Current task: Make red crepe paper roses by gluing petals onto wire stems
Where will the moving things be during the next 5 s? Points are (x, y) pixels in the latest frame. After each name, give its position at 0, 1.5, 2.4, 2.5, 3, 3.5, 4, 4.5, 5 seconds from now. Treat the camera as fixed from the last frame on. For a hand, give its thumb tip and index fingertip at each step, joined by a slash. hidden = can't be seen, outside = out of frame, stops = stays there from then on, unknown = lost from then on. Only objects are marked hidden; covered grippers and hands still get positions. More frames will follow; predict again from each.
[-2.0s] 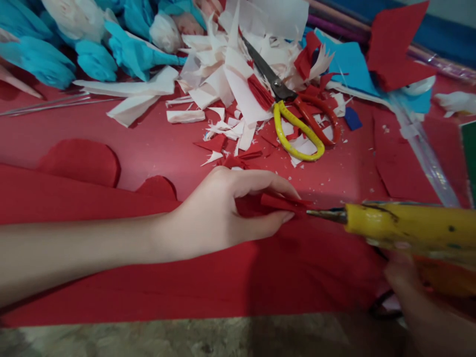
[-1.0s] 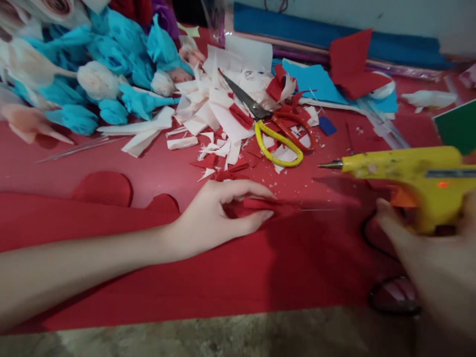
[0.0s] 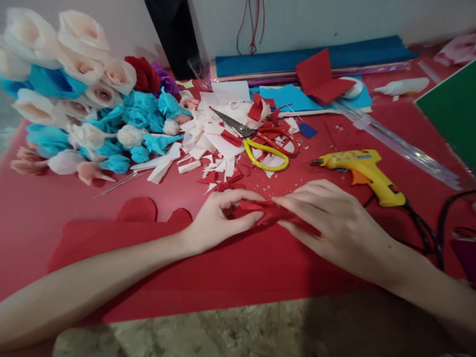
red crepe paper rose on wire stem: (260, 210) (257, 213) (262, 216) (263, 216) (263, 216) (261, 217) (259, 200) (258, 204) (255, 201)
left hand: (263, 214)/(266, 204) (260, 215)/(267, 208) (262, 214)/(269, 209) (260, 214)/(268, 209) (260, 216)/(269, 210) (262, 211)/(269, 208) (264, 226)/(267, 212) (263, 227)/(267, 216) (262, 225)/(264, 213)
right hand: (284, 218)/(276, 204) (300, 228)/(272, 211) (294, 223)/(283, 209) (296, 215)/(285, 208) (282, 207)/(281, 213) (273, 223)/(272, 221) (278, 212)/(274, 213) (273, 221)/(272, 217) (283, 216)/(283, 211)

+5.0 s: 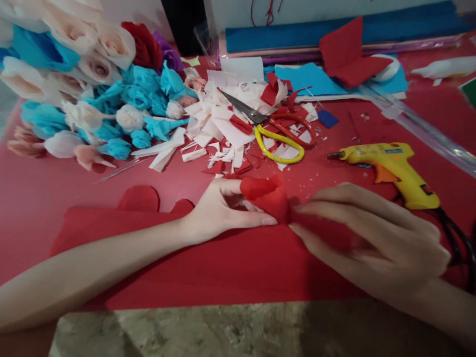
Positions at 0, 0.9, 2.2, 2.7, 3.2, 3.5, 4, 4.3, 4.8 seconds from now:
left hand: (274, 224)/(277, 210) (277, 227)/(273, 206) (279, 227)/(273, 210) (274, 227)/(270, 211) (278, 226)/(273, 212) (279, 226)/(270, 219) (274, 225)/(273, 207) (275, 222)/(274, 210) (273, 223)/(280, 196)
right hand: (301, 216)/(303, 210) (303, 213)/(299, 216) (313, 208)/(308, 213) (302, 219)/(301, 227) unknown

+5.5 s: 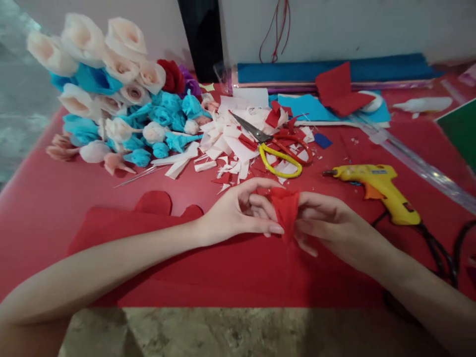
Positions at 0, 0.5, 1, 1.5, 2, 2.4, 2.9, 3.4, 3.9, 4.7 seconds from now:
red crepe paper rose on wire stem: (285, 208) (341, 200) (374, 202) (369, 211) (369, 216) (365, 218) (361, 217) (361, 222) (362, 229) hidden
left hand: (281, 233)/(281, 192) (334, 242)/(311, 232) (342, 238)/(337, 236) (335, 236)/(329, 233) (326, 232)/(327, 229) (329, 231)/(329, 228) (329, 233)/(321, 225) (324, 230)/(319, 224) (327, 234)/(326, 221) (341, 248)/(354, 241)
right hand: (293, 225)/(284, 215) (346, 225)/(328, 219) (364, 236)/(353, 229) (352, 240)/(335, 230) (354, 250)/(331, 227) (350, 253)/(326, 219) (341, 253)/(329, 235) (336, 251)/(325, 233) (331, 255)/(326, 241) (385, 283)/(353, 235)

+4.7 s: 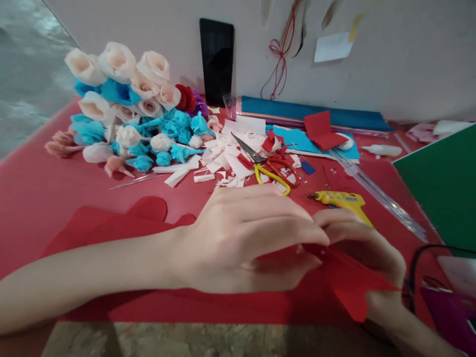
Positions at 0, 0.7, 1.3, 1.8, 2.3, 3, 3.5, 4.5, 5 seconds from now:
red crepe paper rose on wire stem: (350, 280) (340, 295) (333, 281) (326, 278) (322, 274) (320, 272) (313, 269) (313, 267) (316, 269)
left hand: (315, 251)/(325, 246) (314, 259)/(318, 270) (315, 273)/(316, 279) (314, 267)/(312, 264) (301, 253)/(299, 265) (309, 256)/(305, 255) (298, 265)/(293, 265) (294, 261)/(291, 261) (297, 258)/(300, 261)
right hand: (345, 280)/(324, 243) (317, 272)/(318, 253) (334, 263)/(333, 249) (334, 267)/(323, 252) (335, 262)/(317, 249) (332, 265)/(317, 257) (323, 262)/(308, 251) unknown

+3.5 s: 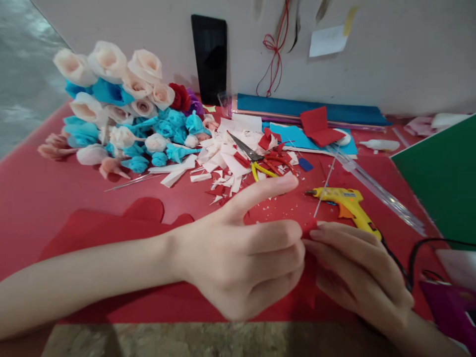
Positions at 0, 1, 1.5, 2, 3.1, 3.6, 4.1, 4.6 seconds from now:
red crepe paper rose on wire stem: (309, 266) (308, 263) (310, 266) (311, 259) hidden (358, 211) (320, 193) (306, 208)
left hand: (292, 262)/(288, 262) (288, 259)/(287, 258) (291, 255)/(295, 258) (293, 233)/(285, 242) (280, 226)/(284, 230) (285, 196)/(283, 204) (271, 202)/(260, 209) (292, 222)/(293, 217)

